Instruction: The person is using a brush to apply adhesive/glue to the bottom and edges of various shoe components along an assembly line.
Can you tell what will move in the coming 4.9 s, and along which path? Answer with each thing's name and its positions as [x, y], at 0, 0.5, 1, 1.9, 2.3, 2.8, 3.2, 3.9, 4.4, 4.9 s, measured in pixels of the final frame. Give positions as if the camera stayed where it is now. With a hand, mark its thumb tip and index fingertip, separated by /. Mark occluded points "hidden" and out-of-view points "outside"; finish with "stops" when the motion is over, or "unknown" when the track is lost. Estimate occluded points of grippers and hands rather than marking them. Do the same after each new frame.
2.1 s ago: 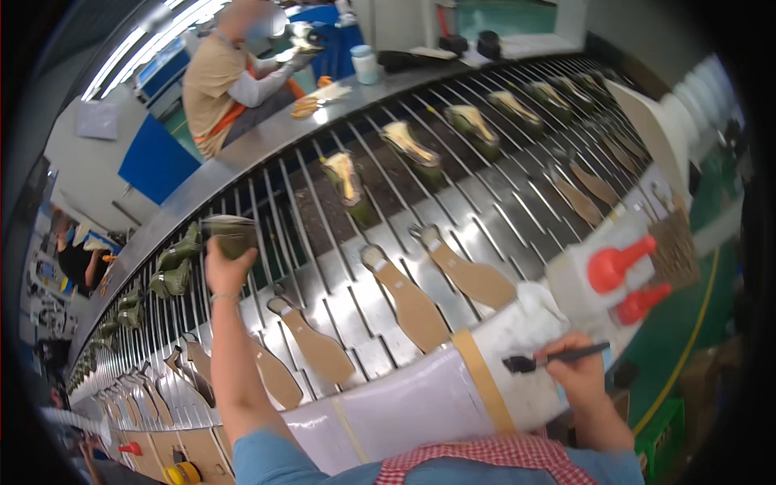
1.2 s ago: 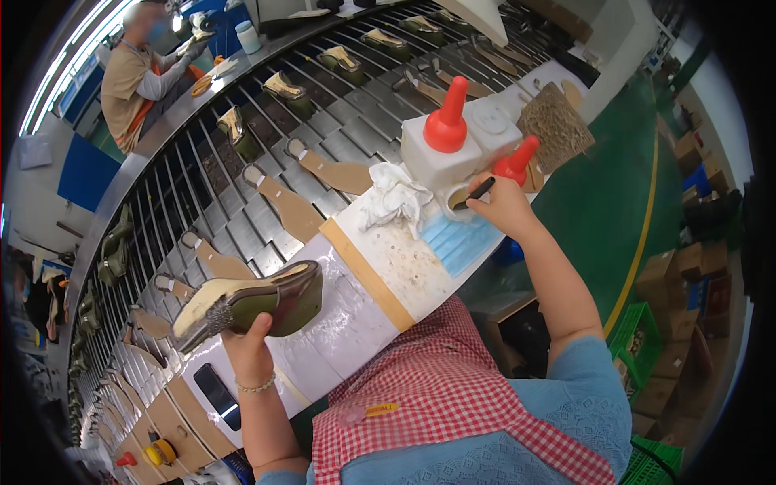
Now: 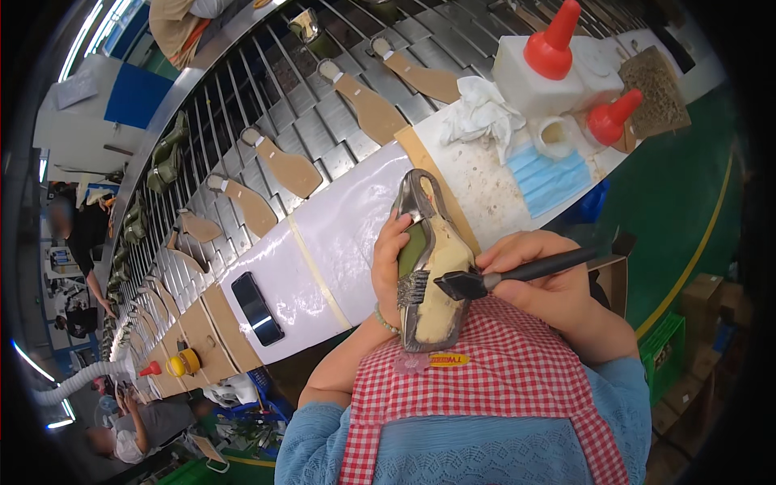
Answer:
black glue brush: [515, 272] [495, 310] [522, 267] [487, 304] [498, 308] [574, 138] [565, 145] [572, 148] [469, 317] [454, 347]
olive green shoe upper on a last: [430, 263] [428, 266] [371, 257] [413, 277] [419, 275] [363, 259] [350, 260] [350, 268] [400, 276] [399, 287]
left hand: [442, 260]/[404, 235] [436, 261]/[402, 240] [387, 250]/[383, 211] [378, 331]/[434, 259] [382, 325]/[436, 252] [311, 271]/[374, 228] [289, 269]/[356, 220] [288, 266]/[369, 225] [349, 257]/[416, 249] [351, 268]/[416, 262]
right hand: [502, 287]/[502, 264] [471, 323]/[474, 304] [514, 285]/[513, 257] [461, 325]/[464, 305] [480, 324]/[485, 297] [566, 145]/[574, 135] [560, 153]/[565, 141] [594, 146]/[582, 155] [453, 333]/[453, 309] [429, 356]/[433, 345]

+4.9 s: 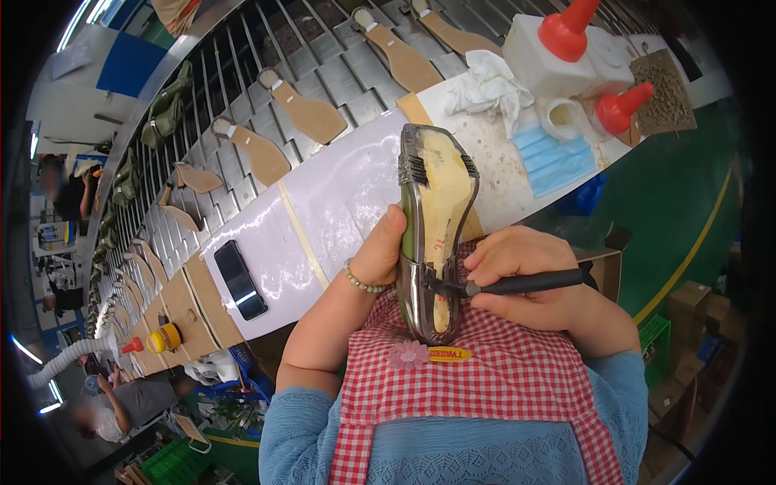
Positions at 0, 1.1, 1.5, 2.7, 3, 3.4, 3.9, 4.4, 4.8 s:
black glue brush: [509, 285] [531, 213] [478, 210] [448, 235] [479, 199] [480, 165] [466, 116] [461, 147] [456, 183]
olive green shoe upper on a last: [434, 232] [336, 232] [380, 262] [375, 266] [313, 206] [224, 87] [260, 17] [276, 22] [276, 22]
left hand: [389, 203]/[448, 209] [343, 256]/[343, 197] [390, 252]/[356, 245] [382, 259]/[345, 252] [286, 229]/[305, 185] [179, 93]/[226, 57] [252, 20]/[253, 10] [182, 82]/[184, 91] [238, 169]/[254, 175]
right hand: [480, 298]/[488, 282] [524, 228]/[526, 204] [457, 221]/[460, 206] [427, 240]/[433, 227] [456, 215]/[462, 194] [465, 175]/[472, 158] [455, 121]/[468, 115] [446, 156]/[455, 140] [437, 190]/[446, 175]

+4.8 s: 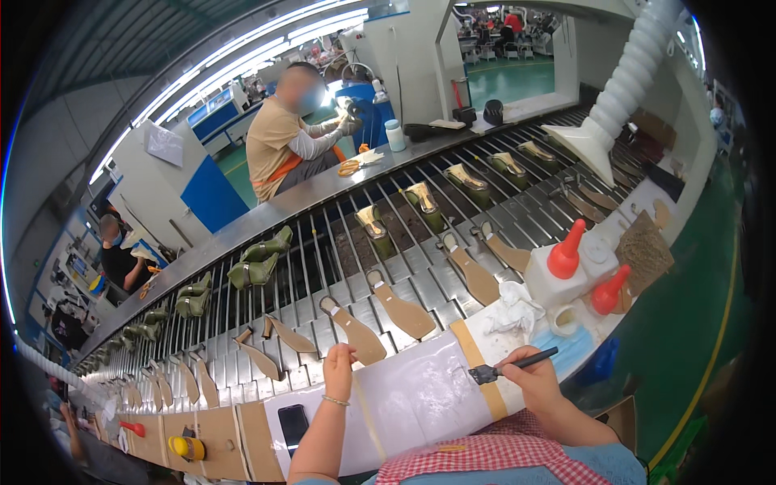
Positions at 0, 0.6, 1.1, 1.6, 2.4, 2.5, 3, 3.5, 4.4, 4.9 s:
black glue brush: [514, 364] [489, 397] [488, 399] [486, 400] [482, 403] [480, 404] [478, 404] [476, 407] [463, 407] [461, 407]
left hand: [343, 344]/[354, 353] [369, 356]/[368, 359] [367, 357]/[367, 358] [366, 357]/[364, 358] [363, 359]/[360, 360] [361, 360]/[360, 360] [360, 361]/[358, 361] [357, 362]/[355, 362] [350, 361]/[349, 363] [347, 362]/[347, 365]
right hand: [503, 369]/[508, 360] [478, 404]/[479, 399] [478, 405]/[478, 399] [476, 406]/[476, 400] [472, 409]/[472, 402] [471, 409]/[471, 402] [468, 410]/[468, 403] [465, 412]/[466, 405] [452, 413]/[453, 407] [450, 414]/[451, 408]

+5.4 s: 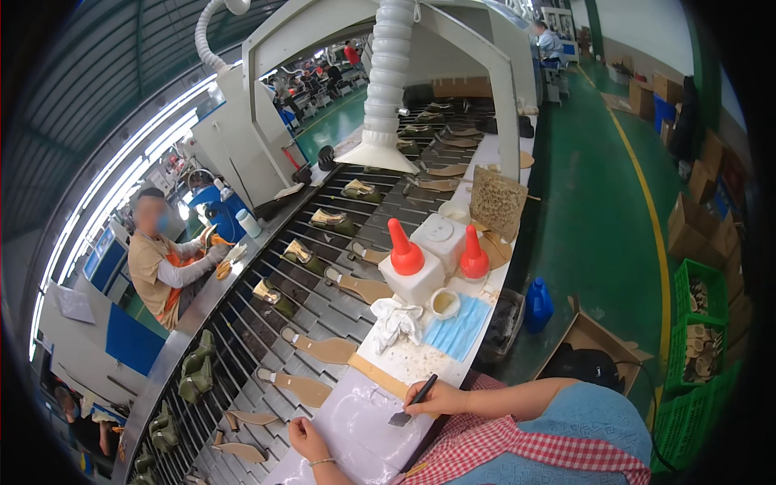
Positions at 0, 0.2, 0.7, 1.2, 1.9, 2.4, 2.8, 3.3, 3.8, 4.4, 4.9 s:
black glue brush: [415, 400] [414, 401] [414, 404] [406, 406] [402, 411] [406, 411] [406, 411] [420, 399] [407, 390] [389, 376] [427, 366]
olive green shoe upper on a last: hidden hidden hidden hidden hidden hidden hidden [196, 274] [196, 274] [218, 344] [259, 440]
left hand: [304, 419]/[306, 421] [303, 419]/[305, 421] [303, 422]/[304, 424] [292, 422]/[291, 423] [287, 420]/[278, 424] [290, 421]/[283, 425] [296, 422]/[292, 424] [306, 420]/[306, 422] [252, 381]/[244, 380] [226, 346]/[221, 337] [226, 417]/[239, 410]
right hand: [409, 410]/[406, 406] [409, 411]/[406, 407] [408, 414]/[406, 410] [401, 417]/[402, 409] [402, 421]/[398, 415] [404, 423]/[400, 416] [403, 422]/[403, 415] [414, 407]/[412, 401] [404, 399]/[401, 388] [386, 381]/[388, 374] [423, 373]/[423, 363]

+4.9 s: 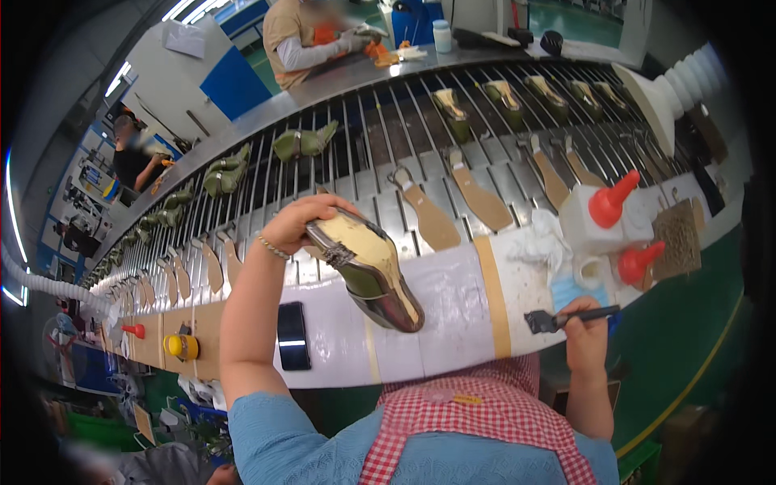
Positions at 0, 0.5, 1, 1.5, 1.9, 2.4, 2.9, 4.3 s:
black glue brush: [572, 316] [603, 323] [621, 285] [596, 274] [609, 280] [603, 276] [520, 369] [489, 399]
olive green shoe upper on a last: [366, 267] [387, 320] [380, 319] [371, 317] [391, 297] [411, 334] [446, 356] [438, 361]
left hand: [333, 211]/[351, 209] [332, 251]/[343, 262] [389, 303]/[383, 291] [340, 302]/[377, 275] [421, 313]/[408, 283] [455, 352]/[424, 297] [471, 359]/[446, 315] [462, 366]/[433, 328]
right hand: [565, 320]/[568, 310] [598, 322]/[601, 314] [609, 289]/[617, 282] [592, 283]/[597, 273] [601, 285]/[605, 278] [618, 279]/[609, 284] [505, 378]/[510, 361] [469, 397]/[479, 388]

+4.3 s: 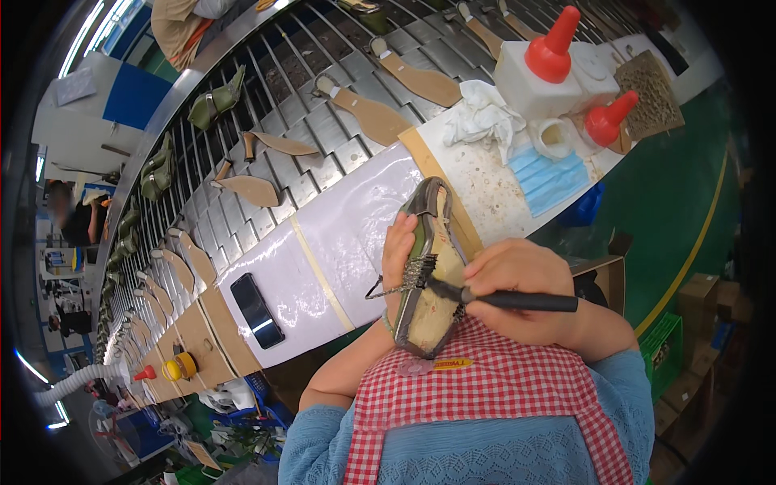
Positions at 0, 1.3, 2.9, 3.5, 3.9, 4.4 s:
black glue brush: [502, 298] [492, 270] [473, 235] [432, 235] [408, 220] [397, 231]
olive green shoe upper on a last: [428, 268] [421, 268] [365, 277] [358, 281] [355, 281] [352, 284]
left hand: [457, 266]/[405, 230] [419, 317]/[435, 251] [379, 272]/[363, 253] [337, 241]/[340, 230] [346, 237]/[343, 228] [340, 239]/[339, 234]
right hand: [475, 303]/[484, 287] [458, 282]/[468, 265] [471, 238]/[458, 215] [427, 231]/[425, 226] [406, 211]/[400, 213] [394, 225]/[387, 222]

